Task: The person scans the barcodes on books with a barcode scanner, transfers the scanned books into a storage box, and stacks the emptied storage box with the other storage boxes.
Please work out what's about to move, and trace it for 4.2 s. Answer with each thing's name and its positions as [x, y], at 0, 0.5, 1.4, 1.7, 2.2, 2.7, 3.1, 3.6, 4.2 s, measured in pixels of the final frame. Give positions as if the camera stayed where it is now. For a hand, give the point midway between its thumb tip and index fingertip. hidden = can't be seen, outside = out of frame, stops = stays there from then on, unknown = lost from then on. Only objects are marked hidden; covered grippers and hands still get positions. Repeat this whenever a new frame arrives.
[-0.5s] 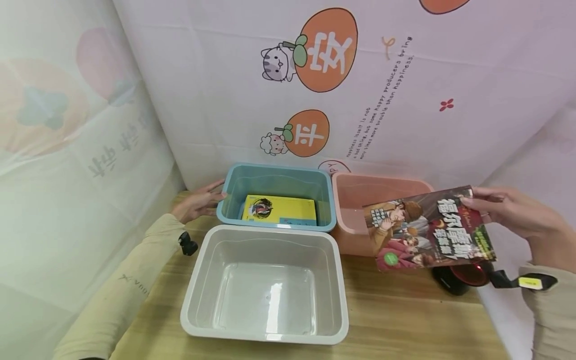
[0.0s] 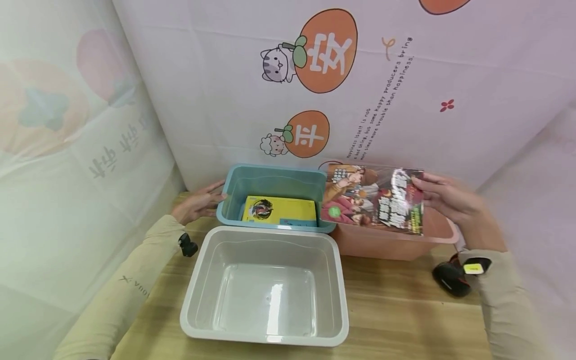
illustrated book with dark red cover: [373, 199] [322, 192] [276, 211] stops
right hand: [417, 180] [353, 174] [313, 181] [314, 186] [321, 203] [337, 217] [346, 233] [340, 254] [336, 263]

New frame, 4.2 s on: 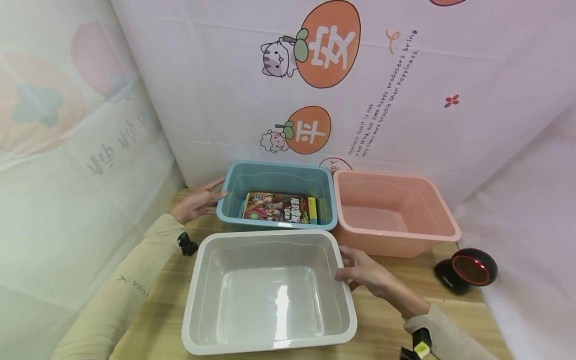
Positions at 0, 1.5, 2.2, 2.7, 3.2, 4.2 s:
white plastic storage box: [269, 291] [351, 177] [412, 166] [409, 182] [407, 196] hidden
right hand: [337, 262] [429, 173] [487, 162] unknown

